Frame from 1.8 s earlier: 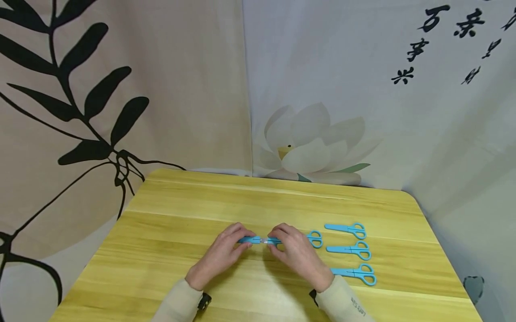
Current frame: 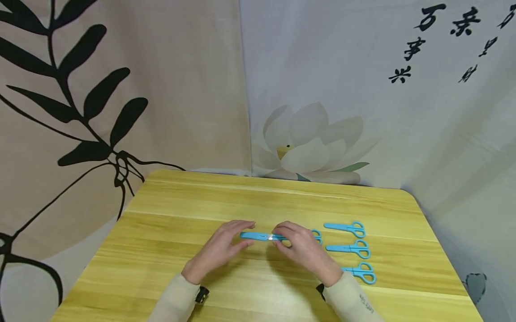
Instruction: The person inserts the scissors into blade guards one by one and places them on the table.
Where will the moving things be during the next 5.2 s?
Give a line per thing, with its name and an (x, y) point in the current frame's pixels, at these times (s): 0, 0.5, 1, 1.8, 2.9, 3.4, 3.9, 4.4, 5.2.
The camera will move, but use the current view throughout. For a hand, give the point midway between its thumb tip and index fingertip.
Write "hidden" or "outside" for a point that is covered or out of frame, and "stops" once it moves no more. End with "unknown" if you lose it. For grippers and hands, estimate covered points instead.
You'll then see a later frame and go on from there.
blue plastic blade guard: (254, 236) (256, 237) (257, 236) (258, 238) (260, 239) (261, 238) (262, 238) (263, 237) (267, 238)

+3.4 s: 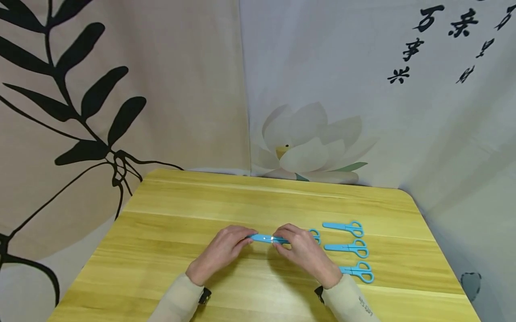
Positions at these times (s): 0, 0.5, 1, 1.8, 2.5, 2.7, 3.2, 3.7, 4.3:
blue-handled scissors: (277, 240) (278, 240) (278, 239) (281, 239) (283, 238) (282, 239) (285, 242) (291, 247) (297, 258)
blue plastic blade guard: (260, 238) (261, 238) (262, 236) (266, 237) (269, 237) (268, 237) (272, 241) (277, 245) (283, 257)
left hand: (251, 238) (252, 237) (252, 236) (257, 236) (260, 237) (259, 237) (261, 241) (267, 246) (251, 236)
right hand: (268, 241) (269, 241) (269, 239) (273, 240) (274, 239) (274, 239) (276, 242) (281, 246) (293, 258)

